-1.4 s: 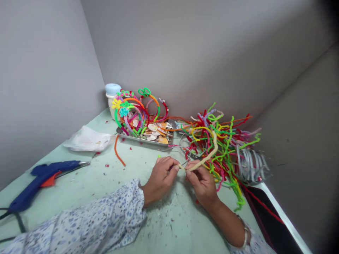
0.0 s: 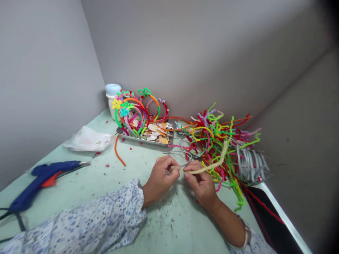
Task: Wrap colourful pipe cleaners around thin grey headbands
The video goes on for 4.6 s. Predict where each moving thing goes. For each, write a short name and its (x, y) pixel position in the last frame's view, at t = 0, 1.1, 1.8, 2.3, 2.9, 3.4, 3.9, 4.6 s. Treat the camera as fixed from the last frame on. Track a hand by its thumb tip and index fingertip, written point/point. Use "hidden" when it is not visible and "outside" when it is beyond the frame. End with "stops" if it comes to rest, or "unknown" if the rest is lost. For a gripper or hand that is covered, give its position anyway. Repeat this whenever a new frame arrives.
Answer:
cream pipe cleaner: (215, 165) (206, 161) (197, 159) (191, 157) (191, 154) stops
left hand: (178, 166)/(177, 171) (179, 168)/(176, 171) (179, 169)/(176, 175) (180, 168)/(176, 173) (181, 169)/(174, 176) (184, 172)/(180, 175) (181, 170)/(183, 176) (183, 171)/(186, 173)
right hand: (186, 173)/(184, 172) (188, 167)/(188, 174) (185, 166)/(183, 172) (189, 164)/(187, 171) stops

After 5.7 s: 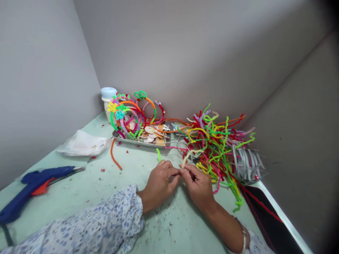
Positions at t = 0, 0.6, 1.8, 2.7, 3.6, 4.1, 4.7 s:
cream pipe cleaner: (189, 153) (205, 160) (205, 161) (208, 176) (210, 179) (210, 180) (208, 177)
thin grey headband with green-wrapped end: (179, 174) (180, 172) (179, 170) (178, 168) stops
left hand: (178, 175)/(181, 180) (179, 174)/(181, 177) (177, 169)/(181, 175) (175, 167)/(178, 171) (175, 164)/(174, 169) stops

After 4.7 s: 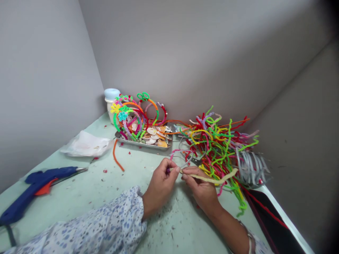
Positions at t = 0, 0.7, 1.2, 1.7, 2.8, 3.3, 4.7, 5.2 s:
cream pipe cleaner: (211, 181) (207, 175) (209, 174) (213, 177) (211, 173) (200, 161) (193, 158) (192, 160)
thin grey headband with green-wrapped end: (180, 169) (181, 171) (180, 173) (180, 174) stops
left hand: (178, 167)/(177, 171) (180, 170)/(178, 173) (179, 170)/(179, 176) (179, 171)/(178, 177) (183, 173)/(183, 180) (181, 174)/(181, 178) stops

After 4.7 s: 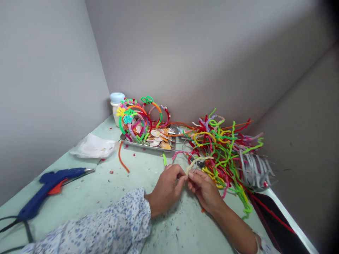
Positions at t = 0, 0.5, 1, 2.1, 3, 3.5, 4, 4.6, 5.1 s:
cream pipe cleaner: (197, 160) (196, 162) (195, 161) (194, 161) (194, 161) (190, 159) (182, 163) (196, 163) (212, 164)
right hand: (189, 173)/(188, 177) (188, 173)/(188, 176) (189, 174)/(189, 177) (189, 173)/(190, 178) (192, 169)/(190, 172) (195, 167)/(193, 167) (189, 173)/(185, 170) (186, 180)/(185, 178) (191, 175)/(189, 176)

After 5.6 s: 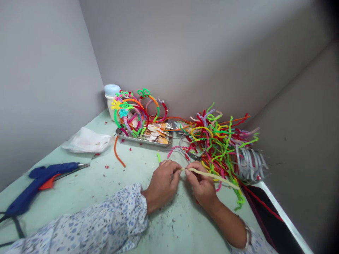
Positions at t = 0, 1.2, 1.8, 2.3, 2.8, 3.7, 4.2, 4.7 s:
cream pipe cleaner: (212, 176) (206, 182) (203, 184) (205, 181) (205, 181) (209, 180) stops
right hand: (187, 171)/(186, 172) (186, 173)/(184, 172) (187, 176)/(186, 173) (189, 171)/(185, 180) (187, 171)/(184, 178) stops

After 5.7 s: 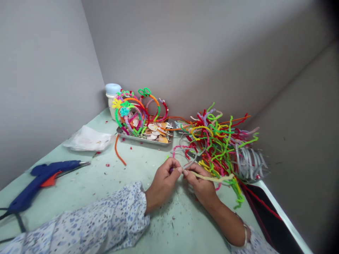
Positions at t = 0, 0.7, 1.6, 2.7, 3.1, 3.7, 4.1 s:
cream pipe cleaner: (210, 179) (209, 177) (197, 165) (184, 154) stops

